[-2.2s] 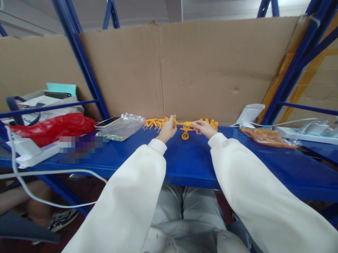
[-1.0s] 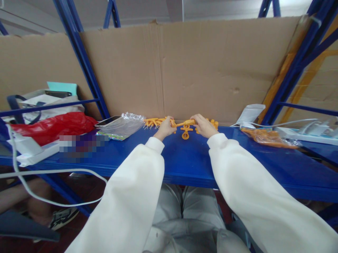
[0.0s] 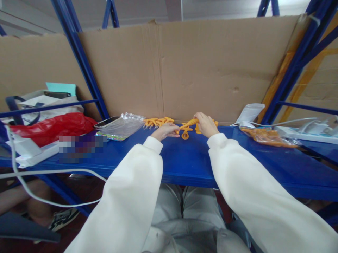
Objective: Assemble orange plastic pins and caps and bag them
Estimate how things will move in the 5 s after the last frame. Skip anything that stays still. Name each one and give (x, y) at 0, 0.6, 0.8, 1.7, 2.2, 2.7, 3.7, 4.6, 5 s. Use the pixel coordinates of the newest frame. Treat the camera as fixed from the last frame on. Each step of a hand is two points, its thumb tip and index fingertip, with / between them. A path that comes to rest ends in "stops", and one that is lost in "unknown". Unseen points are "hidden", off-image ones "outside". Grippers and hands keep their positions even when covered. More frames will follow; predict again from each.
orange T-handle corkscrew pin: (176, 130) (175, 123) (176, 122) (172, 122) (172, 123) (173, 123) (174, 122) (178, 121) (184, 119)
orange plastic cap: (192, 122) (193, 123) (193, 123) (209, 114) (224, 124) (217, 129) stops
left hand: (180, 130)/(180, 127) (175, 126)/(176, 116) (176, 125)/(178, 114) (172, 127)/(171, 116) (172, 127)/(172, 117) (172, 127)/(172, 117) (173, 126)/(174, 116) (176, 124)/(182, 118) (184, 124)/(186, 118)
right hand: (200, 123)/(192, 119) (195, 125)/(191, 121) (195, 125)/(191, 121) (209, 118)/(208, 112) (220, 128)/(223, 123) (216, 127)/(222, 123) (222, 121)/(224, 115) (182, 124)/(183, 130) (183, 124)/(183, 128)

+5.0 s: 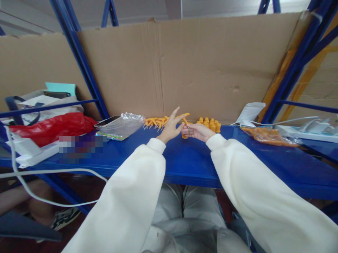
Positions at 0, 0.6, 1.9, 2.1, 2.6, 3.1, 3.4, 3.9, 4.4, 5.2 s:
orange T-handle corkscrew pin: (184, 119) (188, 118) (169, 120) (169, 120) (169, 120) hidden hidden hidden hidden hidden
orange T-handle corkscrew pin: (185, 129) (185, 129) (185, 129) (186, 129) (182, 129) (177, 127) (176, 126) (174, 122) (174, 122) (175, 125)
orange plastic cap: (185, 136) (185, 136) (185, 135) (185, 135) (190, 128) (191, 124) stops
left hand: (185, 124)/(186, 117) (190, 132)/(187, 131) (166, 120)/(167, 122) (162, 123)/(164, 122) (160, 123)/(160, 121) (166, 123)/(165, 119) (180, 129)/(182, 122) (176, 125)/(176, 118) (175, 125)/(176, 120) (177, 128)/(176, 123)
right hand: (183, 123)/(183, 127) (184, 122)/(185, 125) (184, 137)/(180, 129) (183, 138)/(179, 134) (187, 130)/(185, 128) (193, 123)/(190, 119) (189, 124)/(183, 123) (189, 121)/(188, 120) (190, 125)/(188, 121) (192, 125)/(188, 121)

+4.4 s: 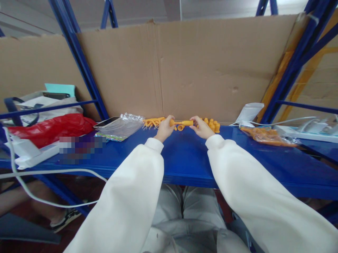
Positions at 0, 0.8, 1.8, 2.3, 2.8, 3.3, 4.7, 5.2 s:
orange T-handle corkscrew pin: (174, 123) (174, 126) (174, 124) (172, 127) (171, 126) (172, 127) (181, 122) (190, 120)
orange plastic cap: (187, 123) (188, 124) (189, 122) (198, 119) (204, 119) (204, 132) (204, 129) (204, 129)
left hand: (175, 126)/(175, 120) (177, 129)/(175, 124) (176, 127)/(175, 122) (176, 131)/(174, 128) (173, 131)/(172, 126) (174, 131)/(174, 127) (178, 126)/(183, 121) (190, 135)/(189, 134)
right hand: (190, 126)/(187, 122) (192, 125)/(188, 122) (194, 123)/(188, 120) (203, 120)/(197, 117) (201, 121)/(202, 115) (202, 128)/(201, 127) (180, 130)/(184, 133) (187, 124)/(187, 128)

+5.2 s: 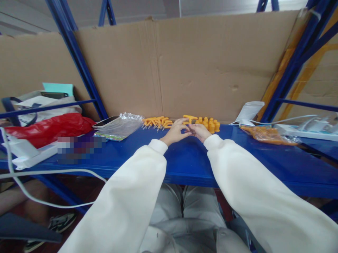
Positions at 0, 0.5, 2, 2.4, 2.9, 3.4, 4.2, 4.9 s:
orange T-handle corkscrew pin: (190, 119) (186, 118) (164, 121) hidden hidden hidden hidden hidden
orange T-handle corkscrew pin: (185, 123) (185, 123) (185, 123) (185, 123) (185, 123) (181, 126) (180, 122) (170, 120)
orange plastic cap: (180, 127) (180, 127) (180, 127) hidden hidden hidden (186, 122) (182, 119)
left hand: (190, 134)/(189, 133) (183, 121)/(183, 122) (175, 128)/(178, 127) (174, 127)/(176, 128) (173, 128)/(177, 129) (174, 128)/(177, 129) (175, 129)/(176, 118) (171, 123)/(170, 114)
right hand: (187, 123)/(187, 127) (184, 125)/(182, 126) (183, 132)/(180, 129) (178, 132)/(173, 125) (181, 129)/(178, 124) (182, 129)/(182, 126) (189, 124)/(186, 122) (184, 122)/(181, 114)

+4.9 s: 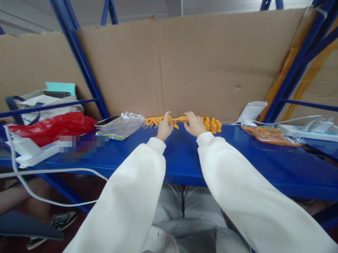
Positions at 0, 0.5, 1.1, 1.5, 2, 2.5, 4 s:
right hand: (185, 122)/(182, 114) (188, 123)/(184, 118) (186, 115)/(187, 116) (184, 114)/(189, 121) (184, 117)/(189, 120) stops

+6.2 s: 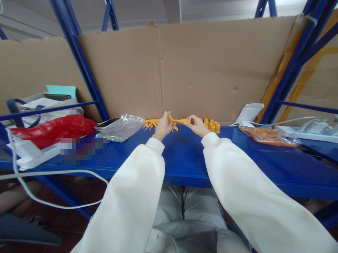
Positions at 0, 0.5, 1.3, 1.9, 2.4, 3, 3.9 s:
orange T-handle corkscrew pin: (171, 119) (172, 124) (174, 125) (174, 128) (175, 133) (174, 128) (171, 126)
orange plastic cap: (185, 121) (186, 124) (187, 128) (187, 126) (187, 125) (188, 128) (192, 124)
left hand: (172, 123)/(171, 113) (174, 127)/(173, 118) (172, 127)/(174, 118) (176, 131)/(174, 124) (180, 133)/(178, 135) (175, 133)/(173, 125) (173, 132)/(170, 129)
right hand: (182, 122)/(187, 121) (185, 127)/(185, 124) (184, 131)/(184, 129) (192, 125)/(188, 124) (193, 122)/(187, 122) (190, 129)/(186, 127) (191, 124)/(191, 121)

